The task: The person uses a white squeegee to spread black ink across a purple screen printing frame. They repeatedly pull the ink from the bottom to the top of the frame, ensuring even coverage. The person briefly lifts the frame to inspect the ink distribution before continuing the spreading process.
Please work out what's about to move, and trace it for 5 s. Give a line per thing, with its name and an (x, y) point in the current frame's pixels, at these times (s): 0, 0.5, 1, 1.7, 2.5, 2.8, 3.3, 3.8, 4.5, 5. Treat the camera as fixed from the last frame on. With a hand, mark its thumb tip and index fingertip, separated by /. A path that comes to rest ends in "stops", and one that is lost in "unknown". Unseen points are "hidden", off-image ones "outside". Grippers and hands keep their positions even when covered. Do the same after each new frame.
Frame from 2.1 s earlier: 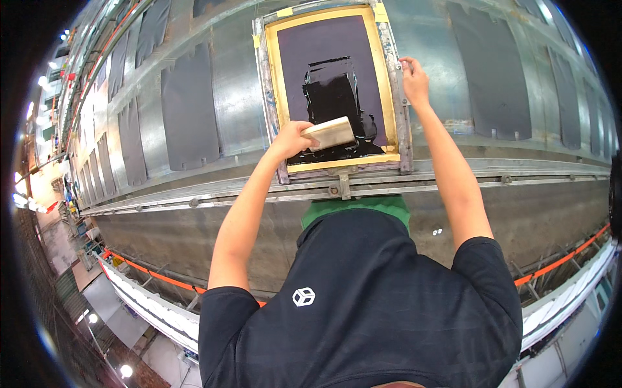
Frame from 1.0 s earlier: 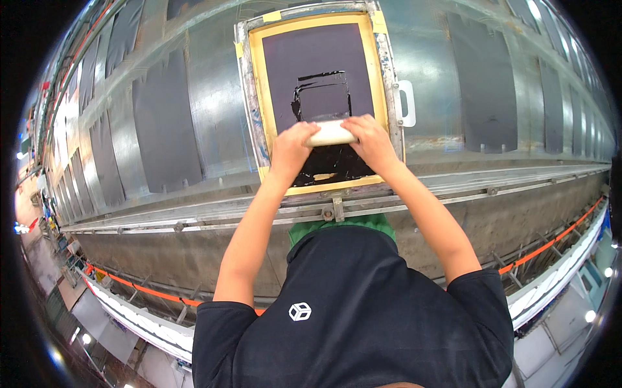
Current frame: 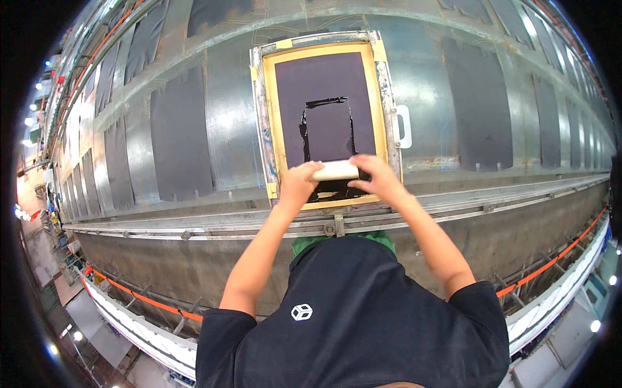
white squeegee: (334, 171) (327, 127) (231, 165) (203, 147) (211, 185) (204, 137) (216, 188) (201, 157) (139, 199) (139, 192)
purple screen printing frame: (326, 120) (329, 118) (236, 132) (213, 143) (202, 148) (202, 148) (202, 148) (215, 142) (141, 167) (148, 166)
left hand: (313, 177)/(320, 162) (310, 138)/(312, 124) (222, 178)/(218, 167) (195, 154)/(193, 145) (202, 187)/(202, 178) (197, 146)/(197, 135) (204, 192)/(205, 182) (194, 167)/(192, 157) (136, 207)/(132, 199) (135, 198)/(132, 191)
right hand: (354, 179)/(356, 157) (399, 96)/(397, 94) (297, 103)/(298, 102) (261, 121)/(266, 116) (226, 187)/(217, 176) (219, 141)/(211, 132) (232, 193)/(231, 174) (262, 111)/(265, 108) (157, 153)/(161, 150) (164, 154)/(169, 148)

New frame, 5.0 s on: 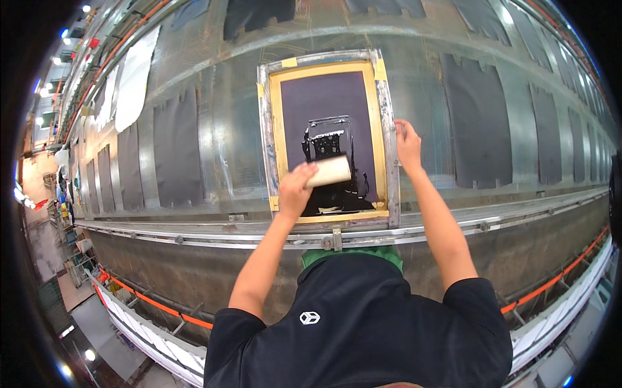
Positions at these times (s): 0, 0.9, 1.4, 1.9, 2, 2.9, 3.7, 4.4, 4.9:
white squeegee: (328, 172) (335, 181) (335, 173) (339, 181) (344, 190) (205, 203) (183, 195) (185, 179) (181, 159)
purple screen printing frame: (328, 139) (327, 141) (327, 141) (329, 139) (328, 139) (208, 155) (197, 160) (182, 165) (182, 165)
left hand: (307, 182)/(316, 167) (313, 187)/(322, 174) (314, 181)/(322, 167) (323, 193)/(327, 180) (324, 199)/(332, 187) (195, 208)/(198, 199) (176, 203)/(175, 194) (180, 183)/(181, 175) (177, 168)/(176, 158)
right hand: (396, 127)/(398, 122) (359, 187)/(349, 171) (356, 181)/(349, 167) (400, 127)/(404, 120) (396, 120)/(397, 115) (249, 134)/(249, 131) (228, 138)/(231, 134) (195, 186)/(188, 175) (191, 164)/(185, 155)

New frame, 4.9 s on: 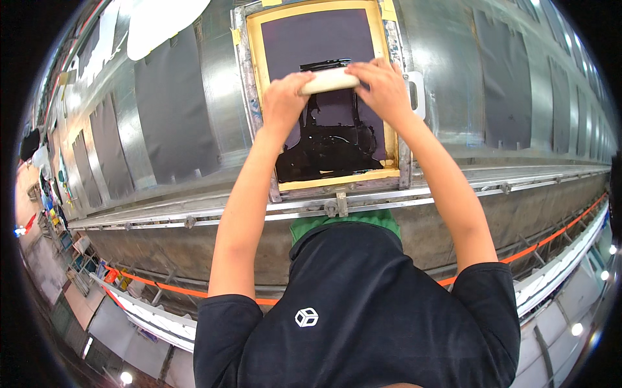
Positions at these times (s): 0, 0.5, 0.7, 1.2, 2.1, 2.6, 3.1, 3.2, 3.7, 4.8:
white squeegee: (329, 81) (339, 158) (326, 106) (335, 142) (196, 167) (183, 126) (186, 140) (181, 120) (198, 183) (155, 195)
purple screen printing frame: (323, 91) (323, 91) (323, 91) (324, 87) (192, 123) (180, 128) (180, 128) (180, 128) (180, 128) (137, 148)
left hand: (306, 94)/(313, 78) (313, 163)/(324, 148) (308, 121)/(312, 103) (308, 154)/(320, 140) (184, 178)/(184, 166) (173, 136)/(174, 125) (174, 150)/(176, 138) (171, 132)/(172, 120) (186, 186)/(189, 174) (152, 207)/(148, 197)
right hand: (358, 89)/(350, 74) (366, 163)/(362, 144) (404, 93)/(412, 80) (411, 62)/(411, 58) (245, 90)/(249, 84) (201, 130)/(190, 117) (203, 143)/(191, 133) (199, 123)/(188, 113) (211, 187)/(204, 171) (161, 117)/(165, 113)

